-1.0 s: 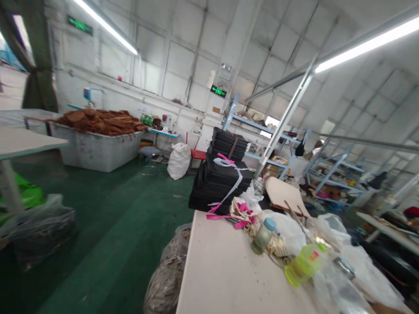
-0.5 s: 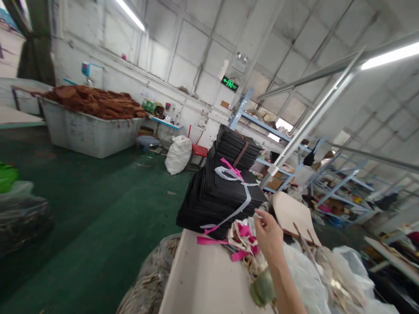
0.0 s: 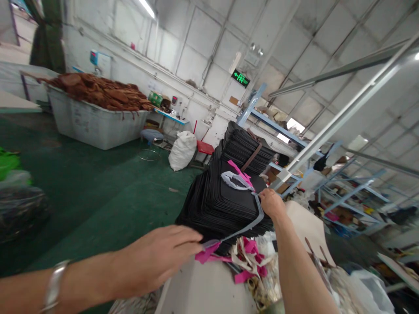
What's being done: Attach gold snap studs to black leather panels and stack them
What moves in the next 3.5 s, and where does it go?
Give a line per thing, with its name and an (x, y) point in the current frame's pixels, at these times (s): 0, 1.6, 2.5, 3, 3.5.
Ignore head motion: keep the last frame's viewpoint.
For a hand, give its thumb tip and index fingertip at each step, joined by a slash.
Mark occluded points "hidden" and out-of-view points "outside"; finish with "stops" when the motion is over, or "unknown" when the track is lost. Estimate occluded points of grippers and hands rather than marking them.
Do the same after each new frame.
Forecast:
light blue fabric strap: (258, 202) (260, 192) hidden hidden (243, 250)
right hand: (263, 197)/(258, 195) (293, 186)/(279, 189) unknown

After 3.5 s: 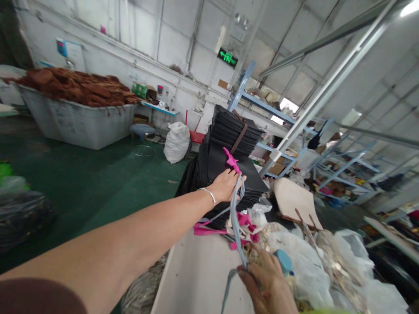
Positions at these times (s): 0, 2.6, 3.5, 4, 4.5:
light blue fabric strap: (235, 222) (188, 265) stops
pink fabric strap: (231, 160) hidden (193, 153) stops

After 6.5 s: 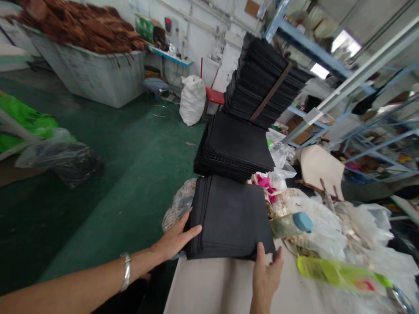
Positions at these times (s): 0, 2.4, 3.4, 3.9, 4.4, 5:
batch of black leather panels: (230, 218) (221, 217) stops
right hand: (260, 242)/(275, 241) outside outside outside outside outside

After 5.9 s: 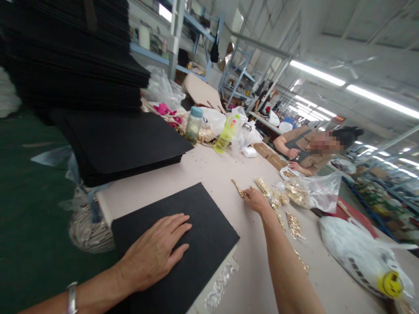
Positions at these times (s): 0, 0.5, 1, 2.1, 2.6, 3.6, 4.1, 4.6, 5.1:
handful of gold snap studs: (244, 196) (243, 196) (246, 200) (243, 199) (245, 203) (262, 233) (248, 308) outside outside
left hand: (184, 245)/(191, 227) (183, 245)/(191, 228) (184, 245)/(191, 228) (185, 244)/(190, 226) (185, 244)/(191, 226) (188, 245)/(191, 226) outside/(264, 300) outside outside
right hand: (246, 196)/(241, 193) (238, 193)/(240, 194) (239, 194)/(242, 194) (238, 195)/(241, 199) (243, 196)/(244, 199) (273, 226)/(270, 220) outside outside outside

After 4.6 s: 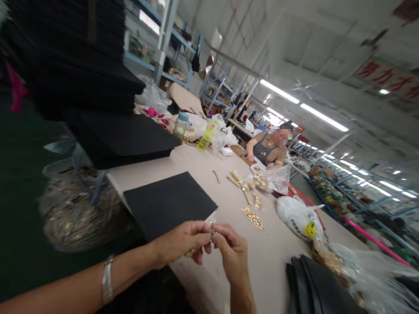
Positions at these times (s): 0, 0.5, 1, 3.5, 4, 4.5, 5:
single black leather panel: (170, 207) (170, 207) (170, 207) (211, 249) stops
handful of gold snap studs: (204, 237) (198, 234) (116, 244) hidden hidden hidden hidden
single gold snap stud: hidden hidden (180, 216) (256, 223) (246, 220) (235, 218) (211, 257)
left hand: (216, 238)/(210, 245) (200, 237)/(204, 241) (141, 238)/(136, 246) (180, 277)/(209, 259) unknown
right hand: (213, 237)/(210, 234) (206, 237)/(204, 235) (182, 218)/(181, 218) (259, 228)/(254, 220) unknown

